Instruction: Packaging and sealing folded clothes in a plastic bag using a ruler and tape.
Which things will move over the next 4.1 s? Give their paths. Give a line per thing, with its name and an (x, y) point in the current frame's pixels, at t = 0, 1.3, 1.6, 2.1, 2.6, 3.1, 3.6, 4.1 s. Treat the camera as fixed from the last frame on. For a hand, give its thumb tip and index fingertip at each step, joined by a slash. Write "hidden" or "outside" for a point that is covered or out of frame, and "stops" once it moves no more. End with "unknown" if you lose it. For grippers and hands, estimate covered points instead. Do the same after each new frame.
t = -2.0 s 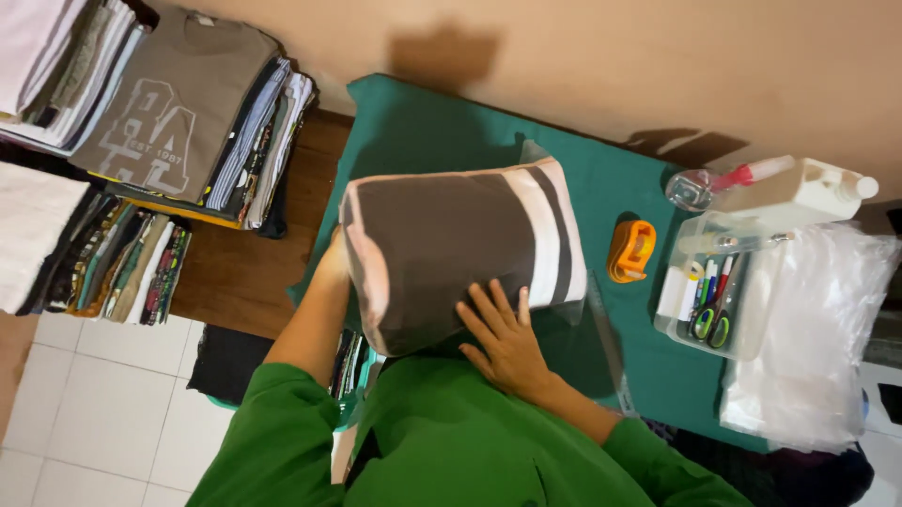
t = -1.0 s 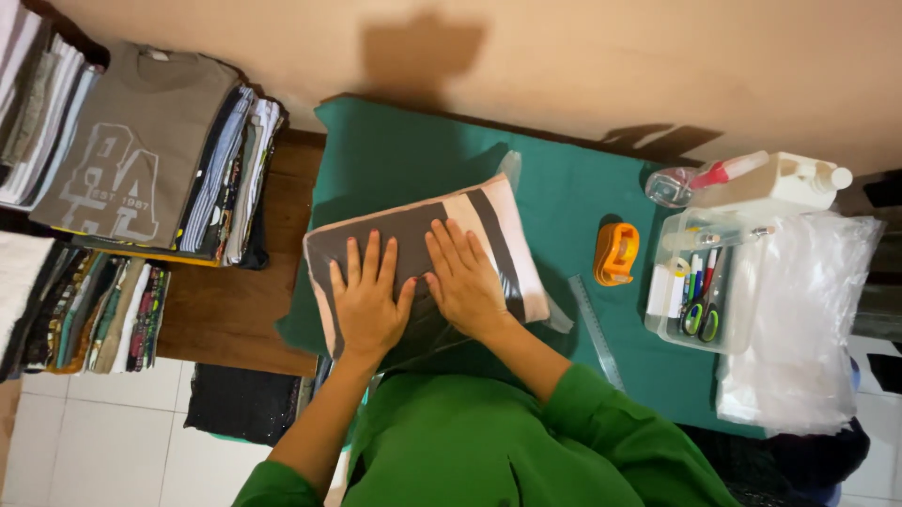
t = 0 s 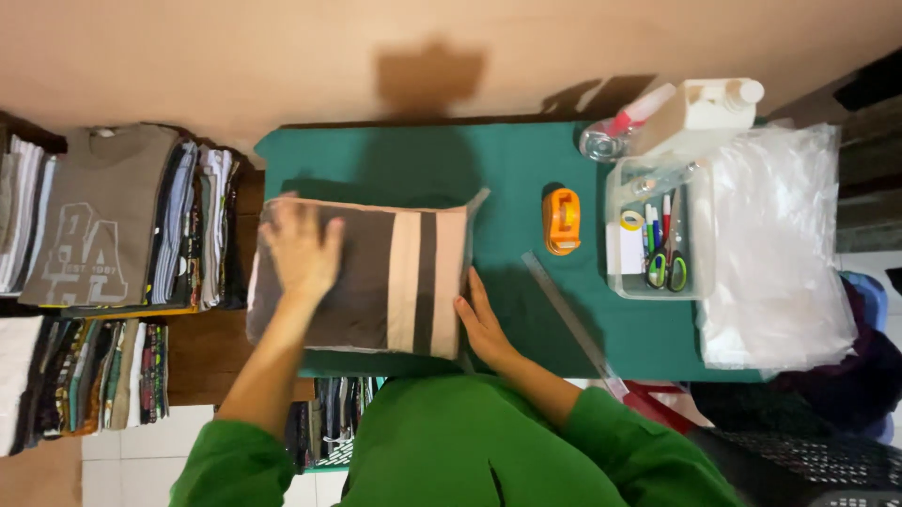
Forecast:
left hand: (339, 223)/(309, 202) (466, 224)/(451, 212) (451, 214)/(448, 216) (451, 207)/(448, 212) (452, 216)/(459, 212) (449, 205)/(445, 203) (453, 211)/(459, 214) (458, 211)/(460, 212)
right hand: (459, 302)/(473, 270) (454, 225)/(453, 208) (453, 222)/(453, 216) (462, 223)/(465, 216) (463, 229)/(467, 224) (453, 228)/(453, 214) stops

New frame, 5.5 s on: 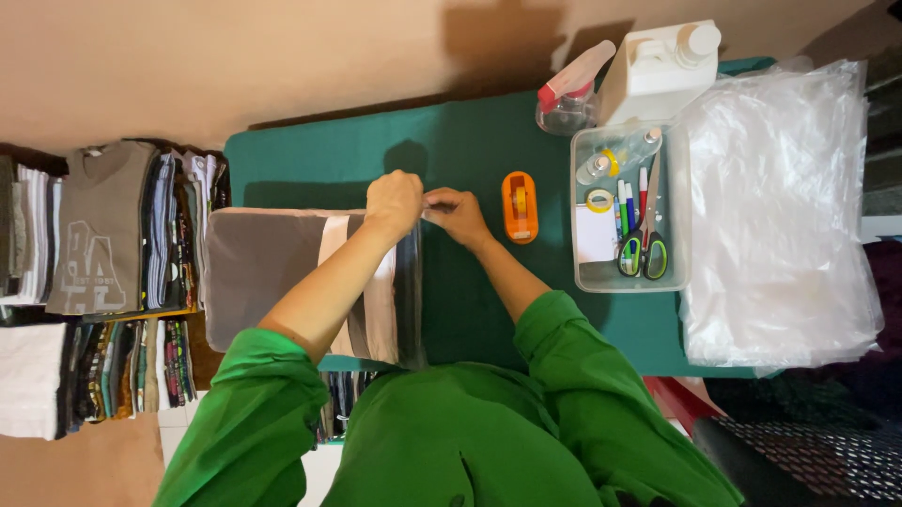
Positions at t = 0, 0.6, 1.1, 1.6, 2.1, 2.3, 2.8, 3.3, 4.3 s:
right hand: (425, 214)/(421, 200) (418, 212)/(424, 207) (422, 214)/(425, 210) (425, 212)/(425, 208) (427, 212)/(427, 209) (447, 229)/(445, 227) (530, 217)/(538, 209) (535, 205)/(535, 209) (528, 231)/(527, 230)

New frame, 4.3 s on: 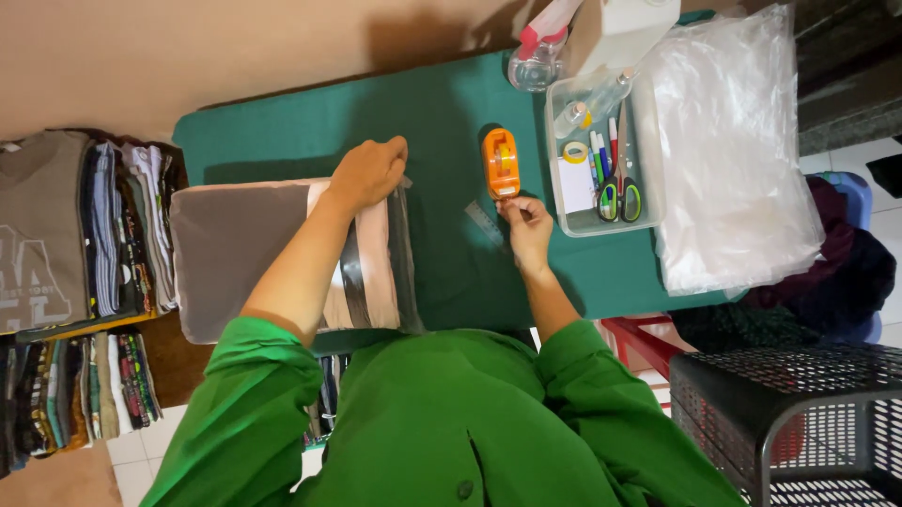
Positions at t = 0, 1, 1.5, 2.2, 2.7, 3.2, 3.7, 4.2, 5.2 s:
brown and pink striped folded clothes in clear plastic bag: (290, 259) (301, 261) (306, 257) (305, 259) (305, 260) (305, 257) (299, 241) (297, 231) (291, 221)
left hand: (398, 158)/(401, 159) (399, 160)/(402, 162) (400, 156)/(405, 162) (402, 156)/(406, 163) (402, 158)/(405, 164) (401, 157)/(405, 163) (411, 210)/(412, 202) (397, 319)/(412, 284) (426, 287)/(445, 256)
right hand: (510, 201)/(508, 201) (421, 190)/(428, 180) (410, 190)/(408, 185) (417, 197)/(403, 187) (415, 216)/(402, 196) (421, 222)/(406, 188) (431, 275)/(414, 250) (427, 275)/(425, 273) (434, 283)/(429, 276)

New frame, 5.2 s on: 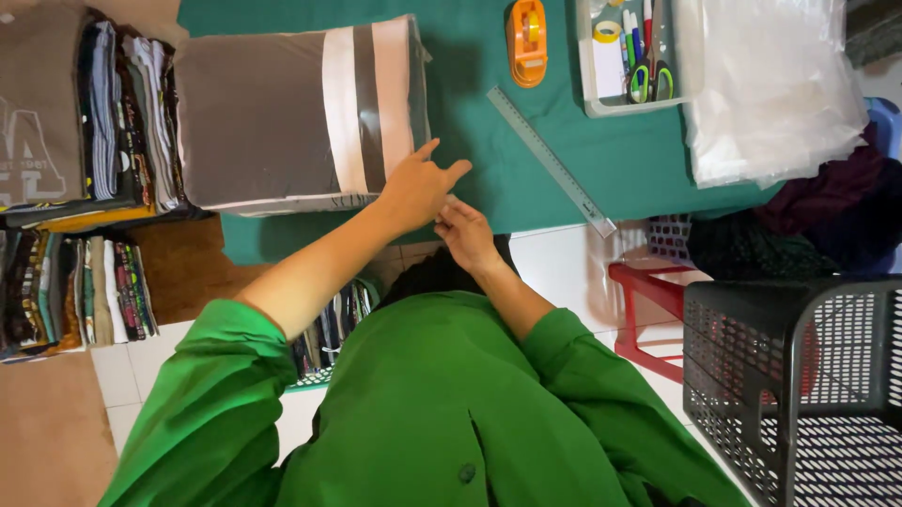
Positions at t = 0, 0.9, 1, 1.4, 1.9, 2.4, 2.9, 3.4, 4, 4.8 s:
brown and pink striped folded clothes in clear plastic bag: (302, 120) (301, 117) (302, 116) (303, 113) (307, 113) (310, 114) (309, 118) (311, 121) (335, 126) (322, 110)
left hand: (442, 199)/(464, 164) (435, 195)/(430, 198) (437, 194)/(430, 196) (438, 191)/(429, 199) (433, 194)/(428, 191) (436, 190)/(430, 190) (440, 188)/(429, 176) (432, 196)/(426, 197) (440, 208)/(436, 207) (444, 169)/(440, 170)
right hand: (447, 208)/(442, 200) (444, 198)/(450, 195) (444, 197)/(451, 194) (443, 212)/(451, 193) (437, 205)/(440, 199) (440, 202)/(437, 198) (438, 193)/(433, 198) (431, 203)/(429, 209) (534, 112)/(546, 97) (552, 87)/(552, 94)

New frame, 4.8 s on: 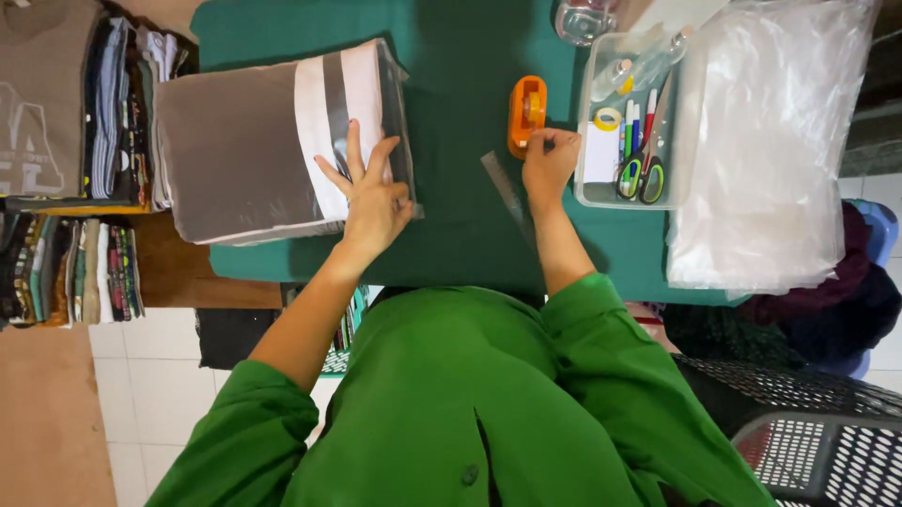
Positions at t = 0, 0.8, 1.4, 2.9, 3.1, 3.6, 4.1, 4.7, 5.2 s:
brown and pink striped folded clothes in clear plastic bag: (282, 145) (275, 150) (280, 144) (285, 144) (285, 144) (285, 144) (285, 143) (279, 147) (251, 148)
left hand: (406, 211)/(399, 214) (402, 210)/(396, 216) (402, 206)/(397, 212) (406, 207)/(400, 210) (408, 206)/(403, 210) (407, 206)/(403, 210) (405, 209)/(401, 212) (404, 210)/(398, 213) (316, 125)/(268, 86)
right hand: (537, 131)/(537, 138) (527, 159)/(523, 161) (519, 167)/(519, 171) (426, 203)/(421, 197) (426, 204)/(417, 196) (431, 213)/(415, 197) (428, 252)/(415, 216) (430, 246)/(413, 206) (370, 142)/(376, 87)

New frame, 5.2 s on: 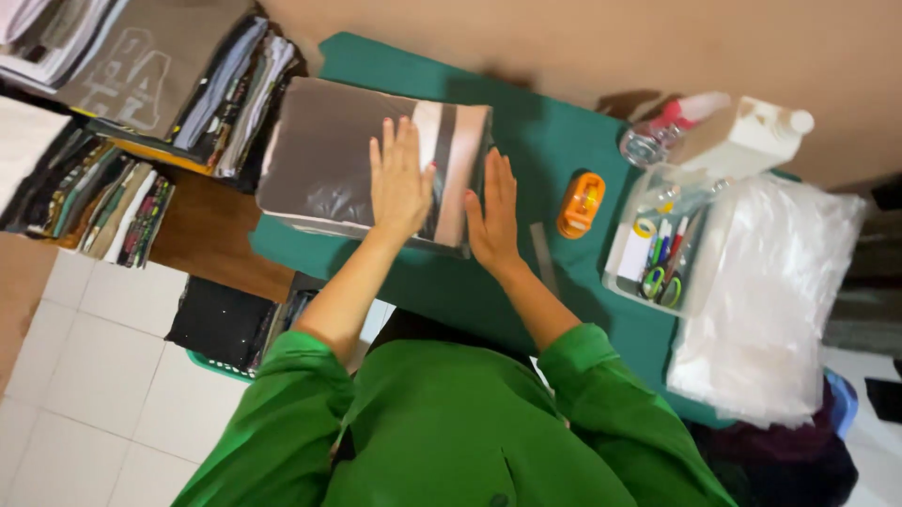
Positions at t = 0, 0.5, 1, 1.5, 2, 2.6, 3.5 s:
brown and pink striped folded clothes in clear plastic bag: (375, 163) (353, 162) (376, 175) (392, 187) (387, 192) (402, 185) (429, 158)
left hand: (431, 165)/(410, 124) (381, 155)/(341, 113) (296, 138)/(277, 108) (301, 163)/(307, 145) (299, 170)/(312, 154) (331, 231)/(346, 224) (340, 207)/(365, 212)
right hand: (469, 193)/(492, 155) (428, 168)/(448, 127) (478, 161)/(501, 145) (485, 181)/(485, 179) (486, 175)/(479, 180) (481, 166)/(524, 124) (471, 189)/(478, 176)

